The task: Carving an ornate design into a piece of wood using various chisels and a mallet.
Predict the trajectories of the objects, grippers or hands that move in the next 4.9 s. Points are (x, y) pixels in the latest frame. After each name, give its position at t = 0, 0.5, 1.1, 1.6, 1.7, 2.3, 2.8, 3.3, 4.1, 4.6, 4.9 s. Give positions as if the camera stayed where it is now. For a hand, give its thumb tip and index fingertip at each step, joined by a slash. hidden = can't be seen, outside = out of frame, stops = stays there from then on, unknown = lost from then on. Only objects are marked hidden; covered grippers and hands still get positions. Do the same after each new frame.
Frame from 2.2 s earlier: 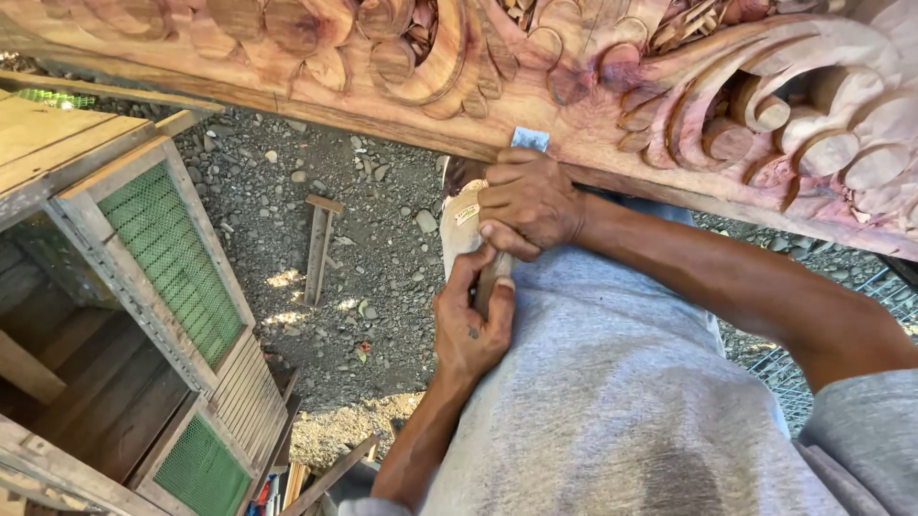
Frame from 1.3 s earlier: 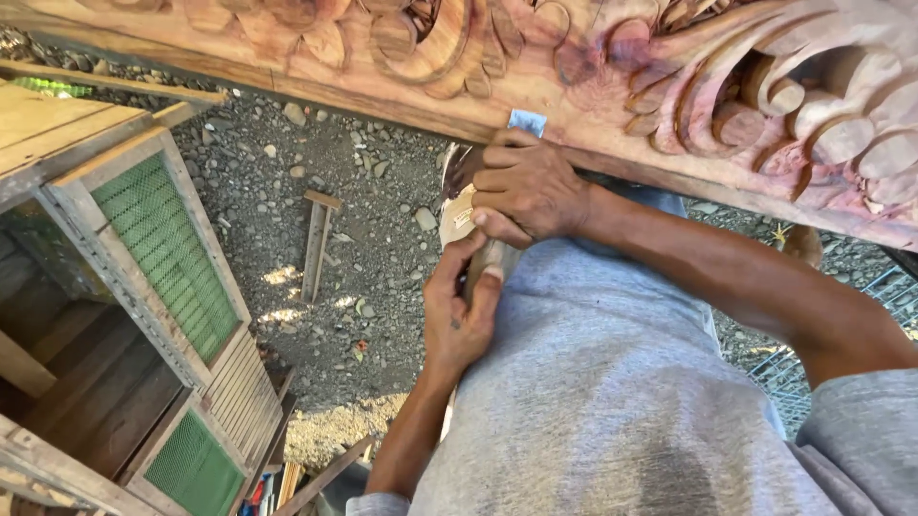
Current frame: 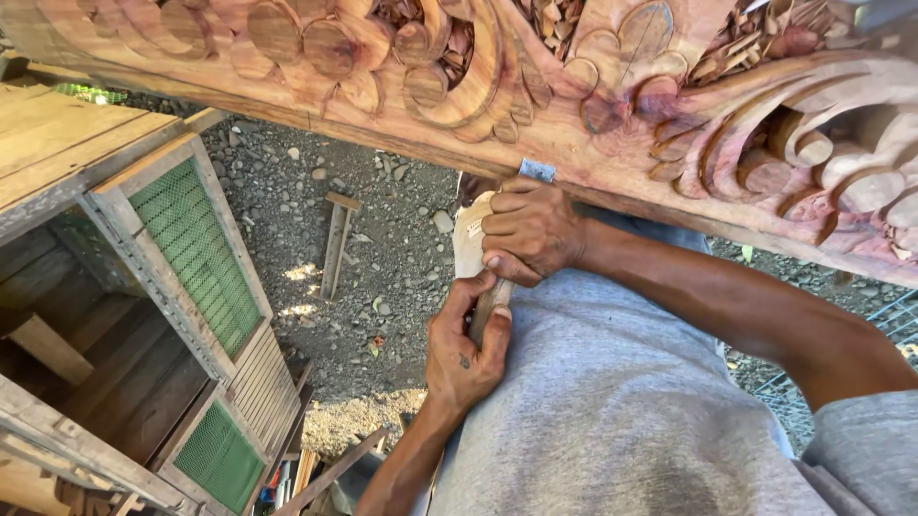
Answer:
wide flat chisel with pale wooden handle: (506, 254) (502, 243) (507, 228) (509, 234) (511, 234) (663, 332) (660, 328) (661, 332) (673, 331) (698, 293) outside
left hand: (498, 311)/(491, 281) (488, 298)/(483, 271) (494, 295)/(489, 268) (496, 297)/(492, 267) (495, 291)/(492, 264) (585, 246)/(577, 184) (562, 230)/(540, 171) (612, 251)/(611, 193) (552, 226)/(564, 183) (514, 262)/(505, 222) (510, 291)/(513, 261)
right hand: (485, 259)/(507, 252) (478, 243)/(506, 243) (482, 244)/(508, 241) (486, 244)/(511, 242) (484, 243)/(507, 239) (670, 292)/(679, 312) (659, 288)/(670, 307) (653, 292)/(667, 310) (666, 284)/(679, 304) (752, 222)/(716, 236) outside

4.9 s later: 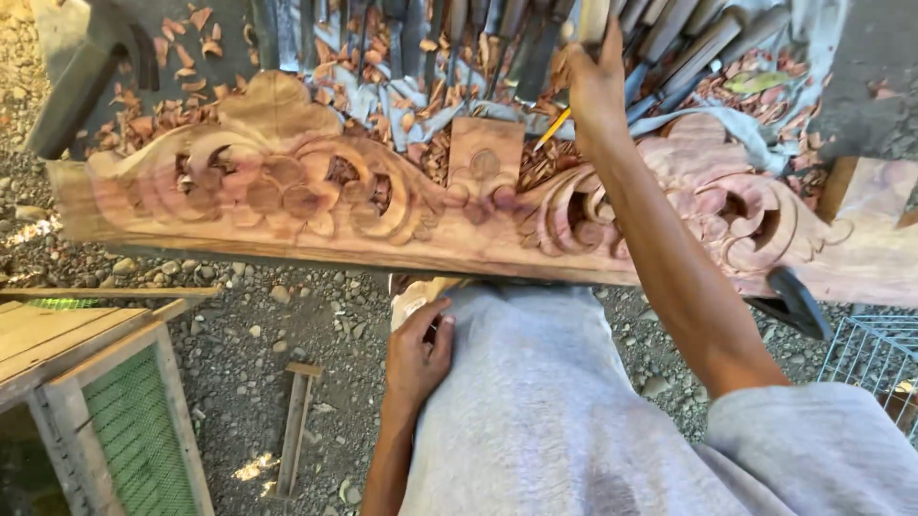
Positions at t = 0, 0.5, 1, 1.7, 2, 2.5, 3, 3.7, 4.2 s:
wide flat chisel with pale wooden handle: (585, 36) (540, 11) stops
wide gouge with long brown wooden handle: hidden hidden outside outside outside outside outside outside (296, 283)
left hand: (445, 326)/(442, 307) (263, 287)/(260, 270) (208, 208)/(171, 179) (189, 194)/(160, 168) (204, 179)/(142, 155) (179, 154)/(160, 138) outside outside (202, 356)/(201, 307)
right hand: (562, 62)/(579, 31) (526, 105)/(547, 61) (493, 196)/(526, 165) (489, 196)/(520, 165) (510, 152)/(527, 125) (541, 158)/(553, 143) (501, 230)/(553, 195) (485, 218)/(520, 171) (330, 294)/(316, 263)

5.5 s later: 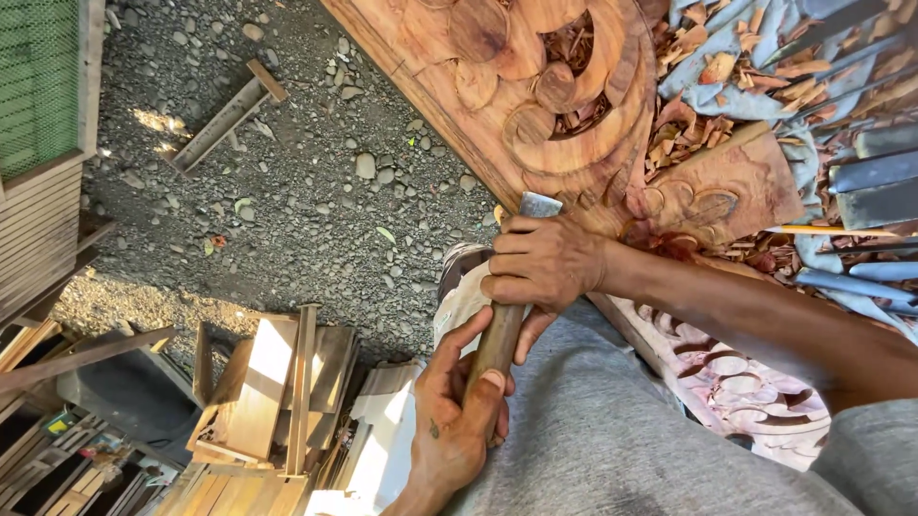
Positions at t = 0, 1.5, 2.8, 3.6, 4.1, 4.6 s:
wide gouge with long brown wooden handle: (508, 308) (522, 317) (562, 311) (502, 340) (505, 345) (563, 361)
left hand: (492, 374)/(486, 315) (512, 447)/(481, 464) (559, 438)/(518, 462) (475, 463)/(508, 375) (489, 399)/(517, 376) (513, 460)/(532, 378)
right hand: (525, 363)/(490, 287) (534, 352)/(521, 281) (553, 332)/(560, 286) (488, 330)/(509, 314) (492, 329)/(508, 315) (536, 378)/(547, 357)

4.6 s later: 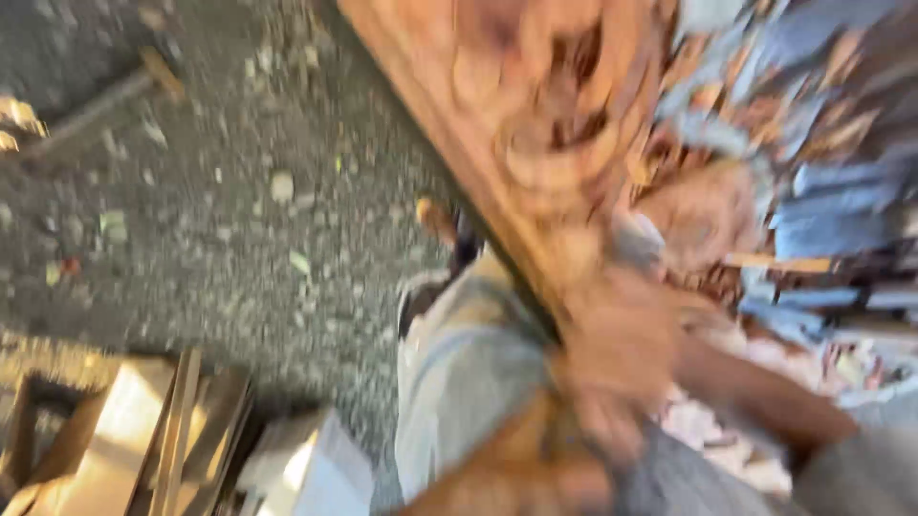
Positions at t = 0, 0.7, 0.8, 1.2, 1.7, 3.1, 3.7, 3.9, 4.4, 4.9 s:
wide gouge with long brown wooden handle: (600, 351) (600, 366) (602, 368) (600, 361) (588, 356) (613, 338) (736, 363) outside (906, 259) outside
left hand: (564, 469)/(575, 376) (650, 477)/(644, 408) (648, 468)/(639, 409) (637, 443)/(633, 406) (635, 477)/(624, 406) (662, 494)/(651, 386) (628, 339)/(627, 276) (617, 259)/(615, 211) (630, 249)/(630, 190) (635, 259)/(624, 201)
right hand: (571, 374)/(570, 348) (585, 354)/(583, 337) (587, 354)/(585, 337) (593, 349)/(584, 337) (580, 343)/(575, 328) (603, 323)/(600, 305) (810, 348)/(737, 322) outside (887, 244)/(905, 241) outside

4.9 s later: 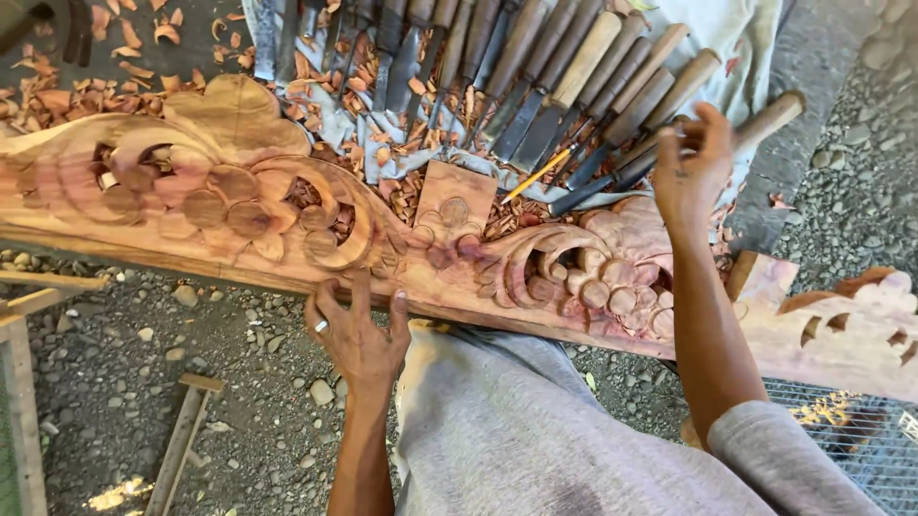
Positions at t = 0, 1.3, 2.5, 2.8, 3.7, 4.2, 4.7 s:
narrow chisel with dark wooden handle: hidden (513, 145) (373, 306) (375, 303) (376, 301) (373, 299) (365, 297)
left hand: (400, 294)/(361, 269) (365, 307)/(343, 287) (378, 321)/(393, 308) (377, 316)/(396, 304) (381, 317)/(394, 307) (377, 317)/(394, 308) (365, 314)/(384, 306)
right hand: (670, 131)/(696, 107) (516, 191)/(501, 172) (364, 319)/(376, 309) (369, 318)/(377, 308) (365, 313)/(368, 307) (359, 311)/(363, 307) (353, 311)/(361, 300)

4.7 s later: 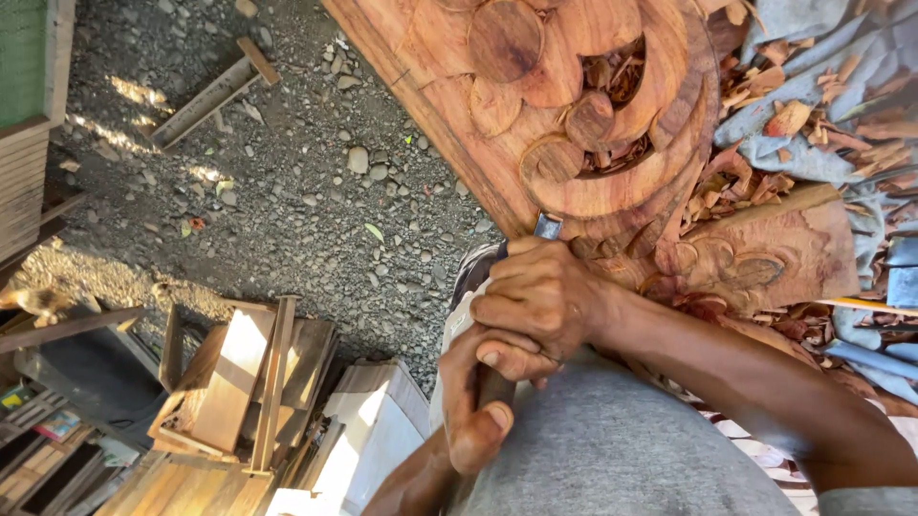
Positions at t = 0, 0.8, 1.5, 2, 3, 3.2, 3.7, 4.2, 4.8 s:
narrow chisel with dark wooden handle: (512, 333) (525, 351) (532, 356) (532, 348) (586, 409) (556, 379) (533, 367) (537, 359) (597, 437)
left hand: (507, 400)/(528, 357) (528, 437)/(546, 380) (533, 433)/(553, 376) (531, 422)/(548, 375) (575, 473)/(541, 458) (542, 507)/(536, 399) (534, 488)/(536, 359) (535, 451)/(533, 365) outside/(571, 463)
right hand: (485, 349)/(502, 319) (505, 375)/(494, 338) (509, 378)/(503, 345) (510, 367)/(505, 331) (548, 396)/(544, 374) (530, 381)/(509, 344) (516, 360)/(483, 327) (516, 348)/(499, 330) (585, 452)/(576, 406)

